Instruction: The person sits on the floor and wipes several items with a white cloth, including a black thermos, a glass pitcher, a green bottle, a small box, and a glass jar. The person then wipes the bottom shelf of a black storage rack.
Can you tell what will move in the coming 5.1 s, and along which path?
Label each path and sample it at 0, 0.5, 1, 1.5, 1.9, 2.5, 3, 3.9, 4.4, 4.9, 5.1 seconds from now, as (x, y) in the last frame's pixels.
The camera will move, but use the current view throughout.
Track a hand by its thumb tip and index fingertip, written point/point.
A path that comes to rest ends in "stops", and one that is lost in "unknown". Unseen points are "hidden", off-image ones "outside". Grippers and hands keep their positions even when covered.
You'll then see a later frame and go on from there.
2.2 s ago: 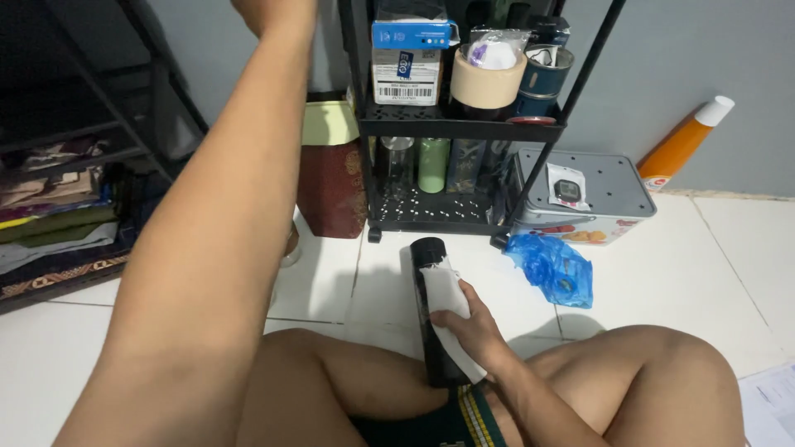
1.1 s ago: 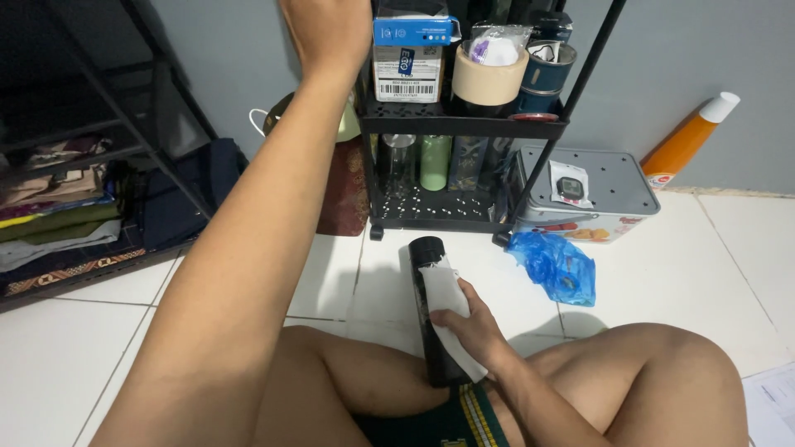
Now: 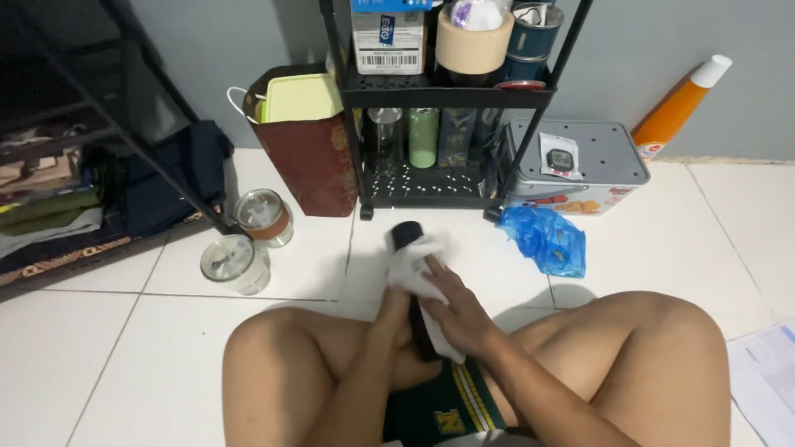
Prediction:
black thermos: (419, 293) (441, 319) (411, 287) (433, 298) (420, 284) (438, 294) (435, 298) (458, 307) (394, 279) (398, 257) (385, 253)
white cloth: (420, 279) (475, 256) (422, 292) (445, 271) (426, 284) (449, 269) (444, 275) (477, 237) (427, 296) (476, 268) (451, 261)
left hand: (418, 252)/(403, 266) (455, 258)/(446, 272) (396, 245)/(396, 249) (425, 255)/(413, 254) (428, 246)/(424, 254) (444, 250)/(439, 266) (438, 249)/(434, 269) (463, 246)/(461, 273) (368, 235)/(387, 252) (410, 250)/(365, 238) (372, 229)/(352, 244)
right hand: (426, 297)/(426, 271) (457, 245)/(475, 239) (413, 298)/(426, 264) (427, 283)/(438, 247) (416, 294)/(420, 258) (440, 256)/(460, 245) (428, 280)/(452, 248) (460, 231)/(474, 230) (395, 304)/(422, 272) (469, 258)/(482, 272) (444, 264)/(460, 248)

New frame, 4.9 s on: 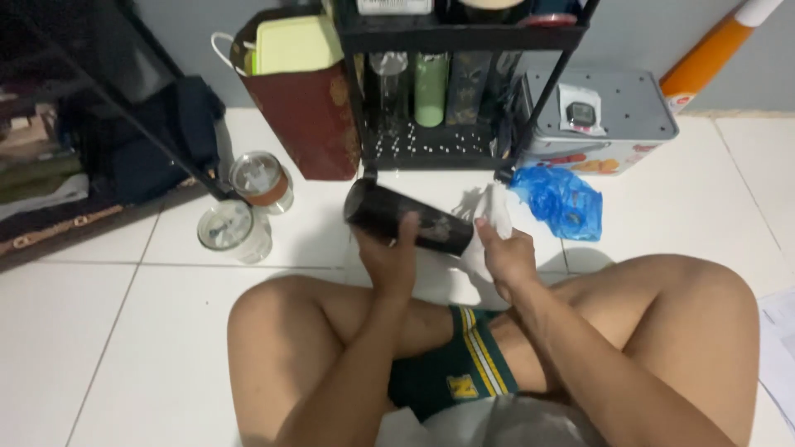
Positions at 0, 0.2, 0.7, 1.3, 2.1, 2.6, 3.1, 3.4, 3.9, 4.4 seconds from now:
black thermos: (409, 219) (395, 214) (436, 269) (417, 255) (445, 267) (437, 273) (442, 277) (430, 269) (426, 267) (399, 245)
white cloth: (489, 230) (464, 223) (420, 215) (415, 230) (430, 197) (421, 210) (431, 225) (403, 229) (413, 231) (433, 264)
left hand: (422, 211)/(373, 198) (381, 188)/(359, 206) (415, 205)/(424, 209) (418, 200)/(431, 211) (421, 206)/(439, 215) (430, 205)/(443, 215) (439, 202)/(451, 208) (420, 206)/(447, 213) (395, 195)/(409, 205) (358, 198)/(392, 207)
right hand: (483, 220)/(495, 234) (457, 226)/(473, 209) (419, 235)/(416, 192) (420, 249)/(430, 203) (424, 205)/(437, 177) (417, 229)/(414, 195) (433, 225)/(441, 186) (411, 250)/(405, 201) (413, 230)/(428, 195) (400, 270)/(418, 273)

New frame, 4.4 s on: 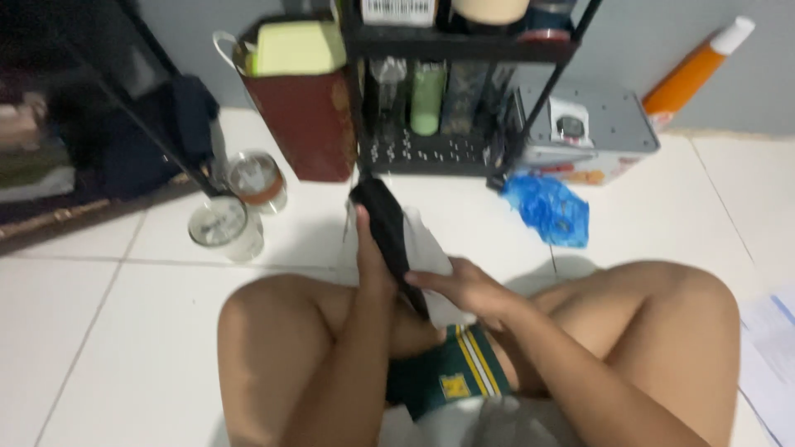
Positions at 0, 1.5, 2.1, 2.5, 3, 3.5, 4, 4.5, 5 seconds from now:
black thermos: (394, 246) (412, 242) (407, 239) (440, 252) (437, 244) (430, 253) (441, 257) (431, 252) (422, 246)
white cloth: (429, 263) (430, 231) (442, 261) (421, 228) (431, 236) (429, 226) (429, 219) (427, 267) (423, 254)
left hand: (355, 197)/(386, 208) (379, 190)/(408, 204) (381, 196)/(411, 214) (392, 183)/(412, 206) (375, 239)/(390, 251) (370, 244)/(382, 254) (372, 242)/(379, 250) (383, 197)/(386, 213) (381, 194)/(382, 207)
right hand: (397, 268)/(413, 273) (446, 234)/(451, 250) (440, 278)/(454, 260) (426, 234)/(424, 208) (416, 254)/(454, 215) (416, 241)/(453, 223) (426, 242)/(458, 191) (418, 293)/(453, 223) (412, 276)/(437, 241)

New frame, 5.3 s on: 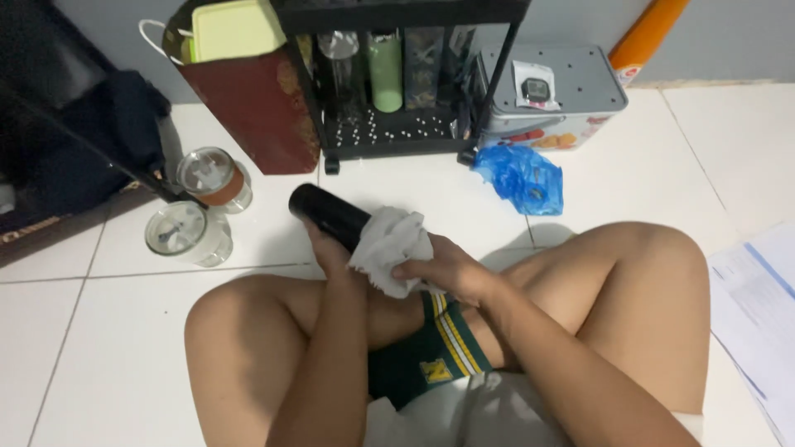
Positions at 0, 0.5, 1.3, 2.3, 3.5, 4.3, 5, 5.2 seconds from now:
black thermos: (354, 227) (366, 214) (391, 224) (401, 193) (25, 169) (50, 218) (109, 202) (109, 201)
white cloth: (391, 250) (394, 250) (401, 243) (463, 165) (424, 219) stops
left hand: (324, 201)/(344, 209) (348, 183)/(351, 200) (378, 183)/(370, 202) (303, 173)/(331, 189) outside (34, 184)/outside (110, 178)/(29, 169) (112, 179)/(20, 176)
right hand: (383, 275)/(391, 251) (390, 283)/(406, 281) (389, 267)/(409, 227) (453, 181)/(469, 152) (413, 222)/(418, 221) (414, 226)/(417, 225) (412, 220)/(428, 226) (410, 218)/(426, 225)

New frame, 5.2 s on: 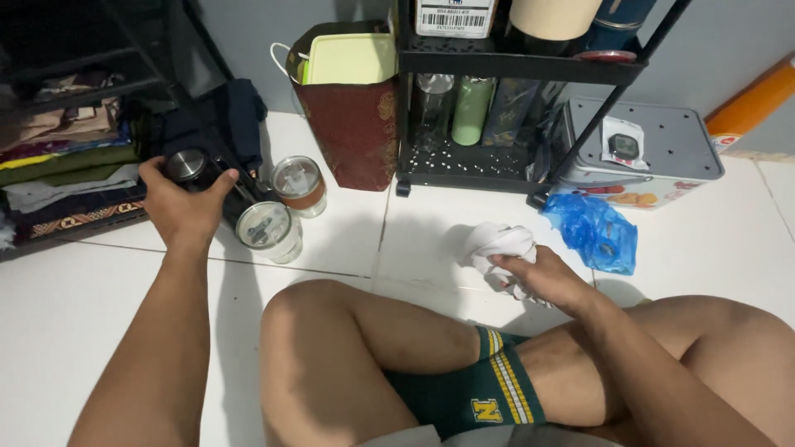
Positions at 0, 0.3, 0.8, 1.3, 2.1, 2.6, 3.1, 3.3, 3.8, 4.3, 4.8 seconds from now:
white cloth: (499, 256) (500, 241) (518, 226) (514, 255) (520, 207) (522, 218) (523, 228) (523, 231) (521, 225) (501, 240) (523, 227)
blue card holder in clear wrap: hidden hidden hidden (548, 154) (493, 170) (500, 206) (489, 213) (486, 215) (488, 215) (460, 246) (486, 245)
left hand: (231, 176)/(162, 163) (318, 174)/(262, 165) (521, 201)/(505, 172) (556, 173)/(537, 160) (464, 175)/(469, 181) (489, 245)/(494, 233) (478, 232)/(470, 229) (474, 234)/(466, 230) (483, 245)/(474, 252) (451, 227)/(450, 227) (489, 253)/(475, 246)
right hand: (491, 256)/(500, 264) (492, 246)/(498, 251) (496, 235)/(496, 244) (497, 234)/(495, 248) (515, 211)/(510, 216) (509, 213)/(480, 225) (520, 211)/(494, 221) (530, 209)/(489, 226) (488, 228)/(495, 226) (479, 254)/(488, 245) (487, 230)/(506, 233)

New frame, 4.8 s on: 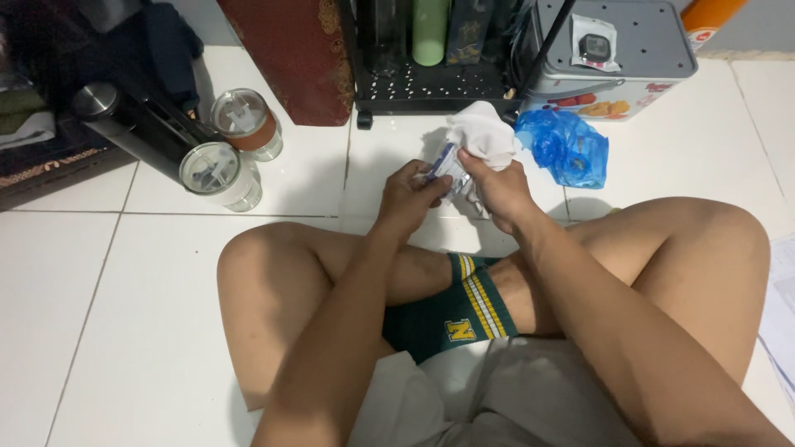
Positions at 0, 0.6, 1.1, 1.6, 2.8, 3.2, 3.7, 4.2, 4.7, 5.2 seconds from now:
white cloth: (483, 144) (649, 57) (630, 51) (510, 161) (491, 163) (495, 167) (484, 154) (489, 160) (484, 144) (492, 128)
blue card holder in clear wrap: (445, 168) (499, 167) (560, 159) stops
small round tan object: hidden (510, 91) (510, 91) (510, 91) (510, 91) (510, 91) (510, 91) (510, 87) (507, 57) (479, 113)
left hand: (449, 176)/(436, 171) (504, 173)/(490, 179) (559, 159)/(544, 167) (471, 99)/(467, 82) (514, 92)/(514, 72) (528, 96)/(527, 90) (494, 91)/(499, 67) (504, 79)/(506, 82) (500, 50)/(507, 57) (481, 100)/(480, 114)
right hand: (444, 150)/(467, 155) (636, 59)/(632, 69) (636, 39)/(623, 76) (494, 163)/(515, 170) (479, 159)/(492, 168) (485, 155)/(490, 164) (478, 157)/(489, 168) (477, 158)/(491, 169) (480, 148)/(494, 162) (484, 129)/(497, 111)

